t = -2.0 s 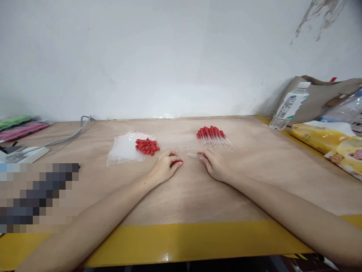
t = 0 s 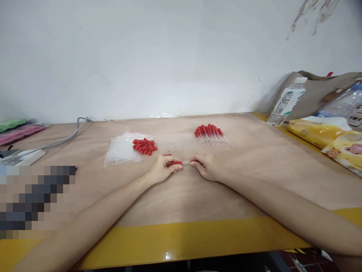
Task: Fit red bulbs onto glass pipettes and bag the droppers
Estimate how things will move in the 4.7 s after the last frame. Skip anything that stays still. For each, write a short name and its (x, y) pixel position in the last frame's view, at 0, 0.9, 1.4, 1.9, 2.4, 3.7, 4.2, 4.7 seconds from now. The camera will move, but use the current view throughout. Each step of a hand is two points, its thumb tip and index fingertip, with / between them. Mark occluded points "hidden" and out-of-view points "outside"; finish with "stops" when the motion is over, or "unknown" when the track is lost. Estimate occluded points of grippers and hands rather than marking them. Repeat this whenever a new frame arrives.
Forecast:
red rubber bulb: (176, 163) (185, 155) (206, 129) hidden hidden hidden hidden hidden
clear glass pipette: (191, 162) (198, 157) (211, 138) hidden hidden hidden hidden hidden
red rubber bulb: (167, 154) (166, 156) (166, 157) (167, 154) (167, 157) (176, 159) (177, 160) (179, 165)
clear glass pipette: hidden hidden hidden hidden (203, 153) (189, 159) (190, 159) (191, 164)
left hand: (183, 167)/(183, 165) (178, 164)/(180, 155) (169, 159)/(170, 154) (167, 156)/(171, 154) (170, 157)/(172, 156) (181, 162)/(181, 161) (182, 163)/(183, 160) (183, 168)/(185, 166)
right hand: (193, 162)/(191, 165) (199, 158)/(197, 162) (209, 133)/(213, 139) (194, 142)/(196, 144) (201, 156)/(206, 155) (191, 160)/(188, 163) (193, 161)/(190, 161) (193, 164)/(192, 167)

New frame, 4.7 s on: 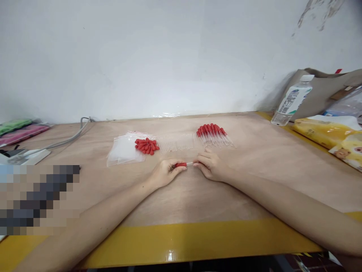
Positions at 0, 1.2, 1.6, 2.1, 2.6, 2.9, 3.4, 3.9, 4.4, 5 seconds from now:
red rubber bulb: (181, 165) (204, 130) hidden hidden hidden hidden hidden hidden hidden hidden
clear glass pipette: (193, 164) (209, 139) hidden hidden hidden hidden hidden hidden hidden hidden
clear glass pipette: hidden hidden hidden hidden (197, 145) (202, 153) (201, 155) (201, 154) (201, 154) (204, 148)
left hand: (185, 168)/(187, 166) (182, 181)/(189, 161) (182, 181)/(189, 161) unknown
right hand: (196, 164)/(194, 167) (209, 134)/(210, 139) (206, 133)/(208, 137) (199, 134)/(203, 138) (199, 144)/(202, 148) (205, 154)/(209, 154) (205, 155)/(208, 157) (205, 155)/(208, 157) (206, 155)/(208, 157) (210, 151)/(207, 149)

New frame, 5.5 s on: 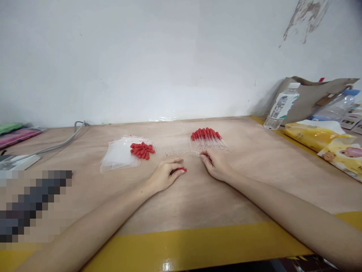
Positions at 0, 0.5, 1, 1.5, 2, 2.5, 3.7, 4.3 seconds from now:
clear glass pipette: (199, 154) (192, 162) (191, 166) (192, 169) (191, 165) (191, 168) (216, 131) (222, 144)
red rubber bulb: (182, 170) (179, 162) (179, 166) (179, 170) (178, 167) (177, 169) (212, 121) hidden
right hand: (203, 156)/(199, 156) (196, 165)/(193, 165) (195, 167)/(190, 168) (195, 169)/(190, 169) (198, 165)/(193, 166) (193, 169)/(191, 172) (215, 132)/(216, 137) (220, 138)/(223, 143)

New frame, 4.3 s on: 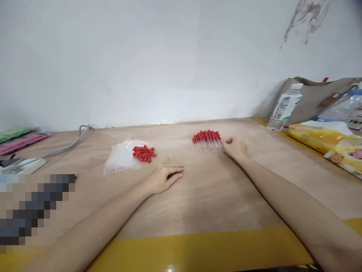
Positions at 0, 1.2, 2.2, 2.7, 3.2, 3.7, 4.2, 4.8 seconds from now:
clear glass pipette: hidden (194, 149) (197, 164) (197, 162) (193, 162) (191, 167) (192, 173) (193, 171)
red rubber bulb: hidden hidden (152, 155) (153, 147) (177, 164) (178, 165) (179, 173) (179, 172)
left hand: (182, 176)/(187, 170) (181, 176)/(187, 170) (156, 154)/(156, 152) (155, 148)/(158, 147) (179, 166)/(177, 161) (182, 167)/(182, 168) (183, 173)/(185, 175) (182, 174)/(185, 172)
right hand: (222, 141)/(225, 145) (198, 145)/(198, 149) (197, 166)/(202, 163) (201, 161)/(203, 163) (200, 163)/(194, 162) (196, 170)/(192, 169) (196, 173)/(193, 176) (198, 171)/(197, 172)

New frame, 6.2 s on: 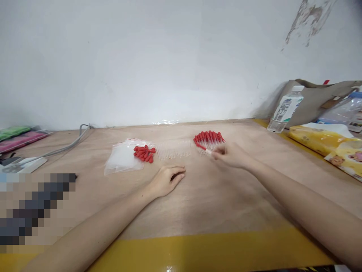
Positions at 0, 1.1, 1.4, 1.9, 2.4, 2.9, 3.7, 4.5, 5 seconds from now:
clear glass pipette: hidden hidden (190, 150) (201, 161) (200, 163) (200, 159) (191, 168) (192, 170) (192, 172)
red rubber bulb: hidden hidden hidden hidden (148, 156) (173, 162) (178, 166) (178, 170) (180, 172)
left hand: (184, 175)/(188, 169) (185, 176)/(190, 171) (185, 176)/(190, 172) (164, 158)/(163, 158) (152, 153)/(150, 154) (172, 164)/(174, 162) (182, 168)/(184, 168) (183, 173)/(185, 170) (184, 176)/(185, 172)
right hand: (213, 153)/(214, 159) (201, 145)/(203, 148) (192, 144)/(194, 146) (204, 164)/(205, 166) (200, 165)/(203, 165) (204, 160)/(204, 162) (194, 171)/(190, 170) (198, 172)/(196, 172) (195, 172)/(193, 175)

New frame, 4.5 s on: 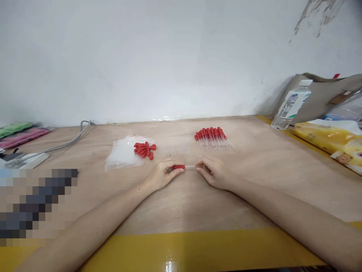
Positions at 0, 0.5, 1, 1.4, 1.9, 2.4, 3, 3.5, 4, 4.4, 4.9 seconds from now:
clear glass pipette: (192, 167) (193, 168) (195, 167) (220, 140) hidden hidden hidden hidden hidden hidden hidden
red rubber bulb: (179, 167) (180, 169) (182, 168) (214, 130) hidden hidden hidden hidden hidden hidden hidden
clear glass pipette: hidden hidden hidden hidden hidden hidden (190, 147) (201, 157) (199, 160) (193, 161) (191, 164)
red rubber bulb: hidden hidden hidden hidden hidden hidden hidden (151, 155) (171, 159) (178, 164) (179, 162)
left hand: (183, 170)/(186, 166) (185, 173)/(186, 168) (184, 170)/(185, 162) (184, 180)/(190, 169) (184, 180)/(190, 169) (184, 179)/(190, 169) (184, 179)/(190, 170) (156, 154)/(152, 155) (168, 160)/(171, 156) (180, 166)/(181, 166) (183, 165)/(183, 165)
right hand: (199, 169)/(197, 169) (196, 168)/(193, 172) (196, 166)/(196, 169) (217, 139)/(218, 143) (208, 136)/(208, 141) (206, 136)/(210, 141) (191, 142)/(192, 143) (202, 159)/(206, 158) (204, 160)/(207, 163) (200, 163)/(195, 163) (196, 168)/(193, 170)

